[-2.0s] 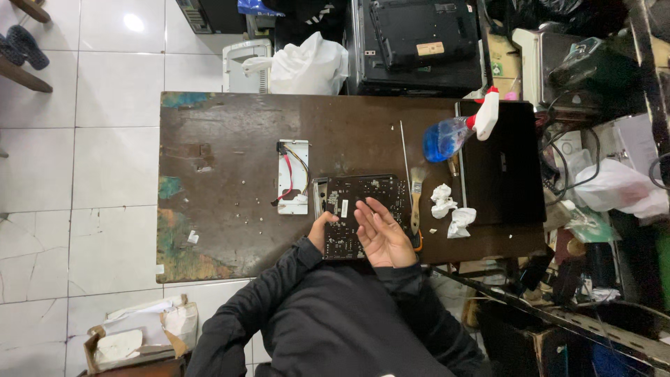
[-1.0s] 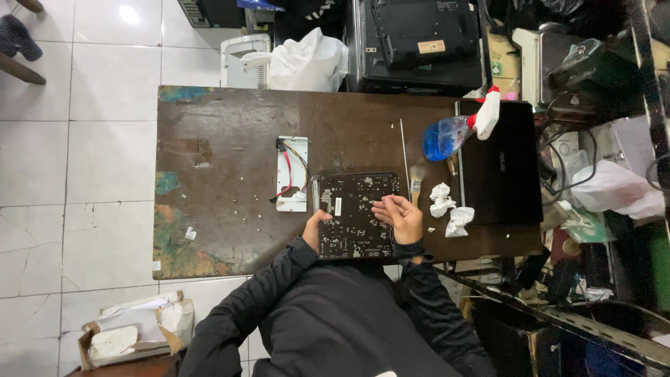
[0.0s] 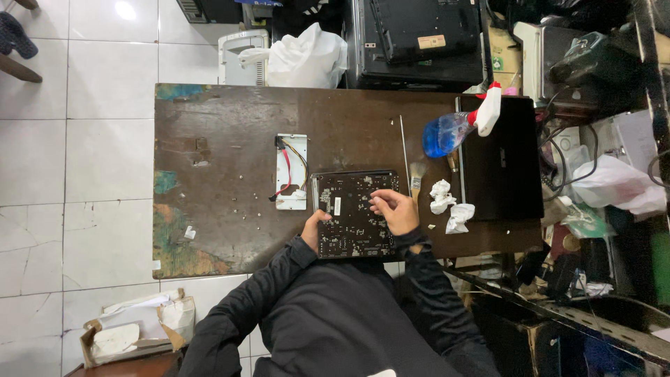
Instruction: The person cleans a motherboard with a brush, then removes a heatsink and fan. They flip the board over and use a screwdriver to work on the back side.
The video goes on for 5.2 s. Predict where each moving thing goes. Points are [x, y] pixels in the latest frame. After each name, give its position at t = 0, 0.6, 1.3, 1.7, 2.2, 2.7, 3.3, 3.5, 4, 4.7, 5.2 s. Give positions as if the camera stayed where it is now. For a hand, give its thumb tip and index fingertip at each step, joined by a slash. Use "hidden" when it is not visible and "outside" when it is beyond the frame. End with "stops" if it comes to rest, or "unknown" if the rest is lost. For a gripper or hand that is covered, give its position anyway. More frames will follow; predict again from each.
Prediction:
long screwdriver with orange and black handle: [407, 182] [407, 182] [407, 182] [407, 182] [407, 182] [413, 189] [474, 190] [482, 189] [488, 187] [486, 204] [532, 203]
left hand: [331, 223]/[341, 225] [331, 222]/[342, 223] [331, 222]/[344, 222] [329, 221]/[343, 220] [327, 219]/[336, 220] [324, 216]/[334, 218] [333, 219]/[345, 217] [338, 218]/[350, 217] [335, 215]/[345, 213] [330, 210]/[341, 207] [338, 215]/[332, 220]
right hand: [376, 204]/[373, 200] [375, 202]/[373, 198] [378, 198]/[375, 194] [420, 197]/[430, 188] [405, 233]/[420, 212] [408, 236]/[438, 213] [489, 220]/[522, 218] [501, 209]/[527, 206] [512, 203]/[536, 192] [469, 202]/[483, 187] [524, 208]/[543, 194]

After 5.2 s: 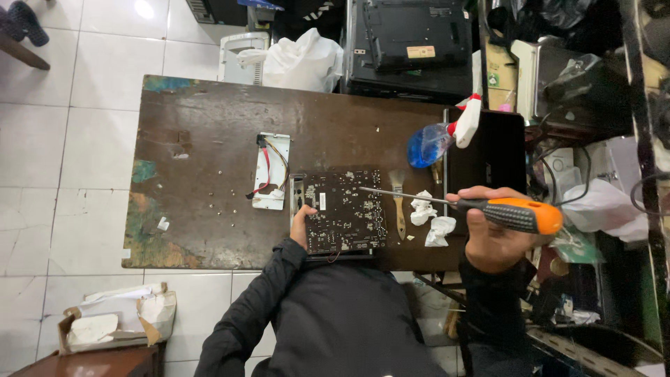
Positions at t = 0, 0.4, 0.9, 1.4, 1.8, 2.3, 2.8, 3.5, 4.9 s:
long screwdriver with orange and black handle: [461, 204] [447, 199] [442, 197] [443, 200] [439, 206] [431, 216] [416, 233] [403, 253] [433, 204]
left hand: [314, 216]/[308, 220] [312, 212]/[322, 211] [313, 213]/[323, 211] [307, 209]/[317, 206] [308, 208]/[318, 205] [309, 209]/[318, 207] [309, 208]/[319, 206] stops
right hand: [474, 215]/[496, 202] [458, 204]/[473, 195] [452, 203]/[468, 193] [452, 207]/[468, 197] [444, 215]/[462, 206] [431, 229]/[446, 215] [410, 253]/[418, 233] [403, 282]/[401, 261] [460, 228]/[453, 205]

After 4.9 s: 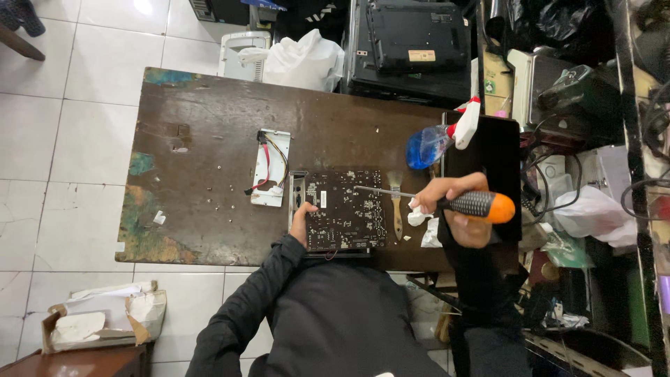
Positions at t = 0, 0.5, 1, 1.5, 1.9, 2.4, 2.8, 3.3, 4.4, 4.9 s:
long screwdriver with orange and black handle: [435, 199] [420, 205] [425, 209] [420, 192] [394, 200] [397, 194] [386, 185] [385, 186] [386, 187] [431, 177]
right hand: [459, 225]/[453, 203] [433, 233]/[425, 211] [440, 240]/[434, 218] [402, 195]/[403, 186] [375, 202]/[374, 193] [368, 196]/[366, 187] [355, 195]/[357, 187] [362, 194]/[355, 181] [363, 196]/[356, 186] [413, 183]/[426, 175]

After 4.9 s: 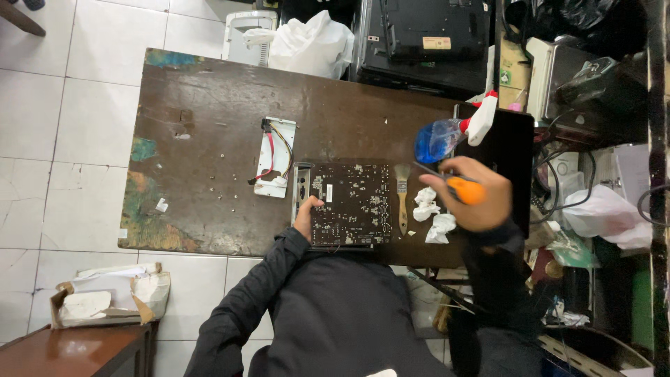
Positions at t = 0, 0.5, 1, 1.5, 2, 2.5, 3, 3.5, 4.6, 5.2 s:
long screwdriver with orange and black handle: [445, 179] [470, 203] [459, 202] [454, 201] [453, 199] [445, 189] [450, 184] [452, 173] [432, 158] [426, 155]
right hand: [426, 185]/[440, 177] [465, 190]/[463, 211] [454, 187]/[451, 210] [450, 184]/[448, 207] [444, 183]/[445, 206] [430, 171]/[434, 196] [435, 167]/[441, 195] [436, 164]/[447, 187] [405, 143]/[404, 152] [440, 164]/[432, 127]

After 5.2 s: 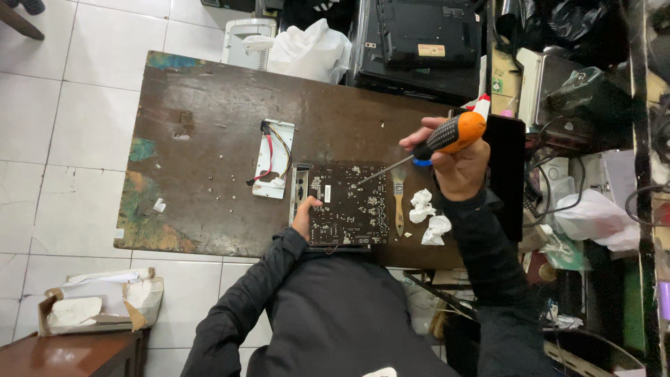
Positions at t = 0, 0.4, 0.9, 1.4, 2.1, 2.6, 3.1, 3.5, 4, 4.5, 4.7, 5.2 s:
long screwdriver with orange and black handle: [422, 154] [423, 159] [429, 155] [423, 158] [421, 167] [420, 161] [422, 155] [422, 156] [413, 161] [419, 156] [420, 155] [415, 166]
left hand: [320, 206]/[330, 207] [319, 206]/[329, 208] [320, 211]/[327, 212] [319, 211]/[325, 213] [320, 211]/[326, 213] [320, 212]/[328, 214] [319, 208]/[311, 213] [320, 211]/[319, 216] [319, 212]/[325, 215] [320, 212]/[325, 214] [319, 212]/[325, 213] [321, 209]/[316, 214]
right hand: [436, 162]/[427, 127] [446, 171]/[474, 123] [478, 145]/[469, 113] [474, 150]/[453, 120] [428, 156]/[463, 153] [473, 153]/[433, 138] [438, 154]/[455, 122] [451, 152]/[455, 112] [456, 156]/[441, 113] [440, 123]/[478, 137] [449, 136]/[422, 118] [422, 168]/[452, 147]

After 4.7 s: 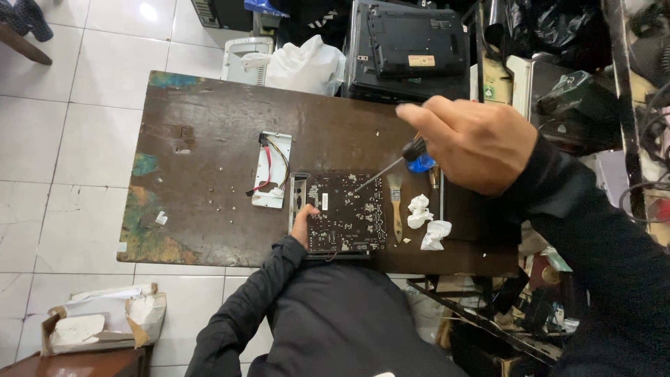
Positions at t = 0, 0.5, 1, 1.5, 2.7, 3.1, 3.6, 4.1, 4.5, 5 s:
long screwdriver with orange and black handle: [407, 154] [404, 165] [404, 163] [409, 167] [409, 162] [410, 175] [413, 165] [407, 174] [410, 171] [413, 163]
right hand: [433, 135]/[407, 118] [410, 167]/[437, 146] [441, 165]/[422, 149] [421, 161]/[433, 153] [414, 161]/[438, 145] [458, 171]/[433, 171] [432, 188]/[434, 133] [402, 184]/[436, 157] [427, 187]/[424, 159] [430, 183]/[428, 136]

